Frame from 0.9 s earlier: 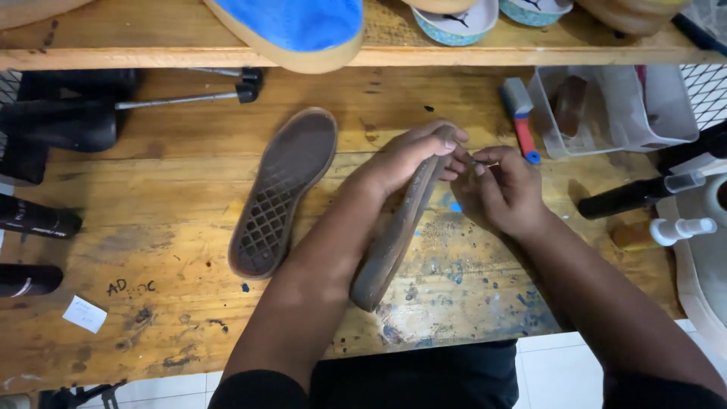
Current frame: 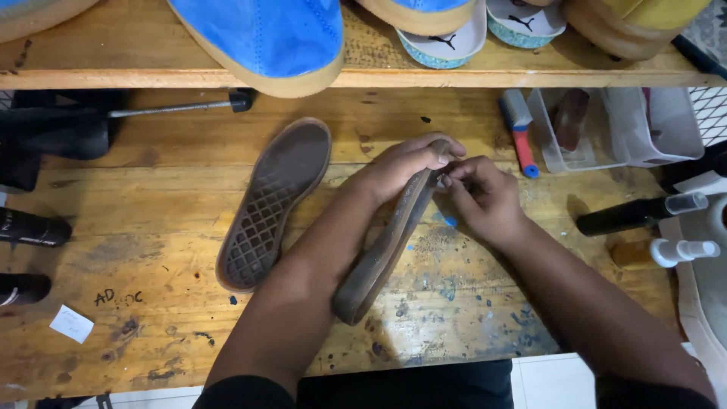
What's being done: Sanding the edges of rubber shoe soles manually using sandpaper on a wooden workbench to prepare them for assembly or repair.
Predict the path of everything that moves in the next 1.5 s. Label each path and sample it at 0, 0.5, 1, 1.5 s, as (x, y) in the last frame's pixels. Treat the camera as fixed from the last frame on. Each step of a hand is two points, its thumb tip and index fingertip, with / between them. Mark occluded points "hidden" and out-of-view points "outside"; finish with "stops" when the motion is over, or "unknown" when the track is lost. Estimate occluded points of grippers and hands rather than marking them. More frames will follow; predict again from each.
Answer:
small piece of sandpaper: (443, 182) (452, 185) (448, 192) (434, 194)
right hand: (450, 177)/(454, 176) (458, 180)/(460, 178) (445, 187)/(447, 186) (441, 198)/(434, 194)

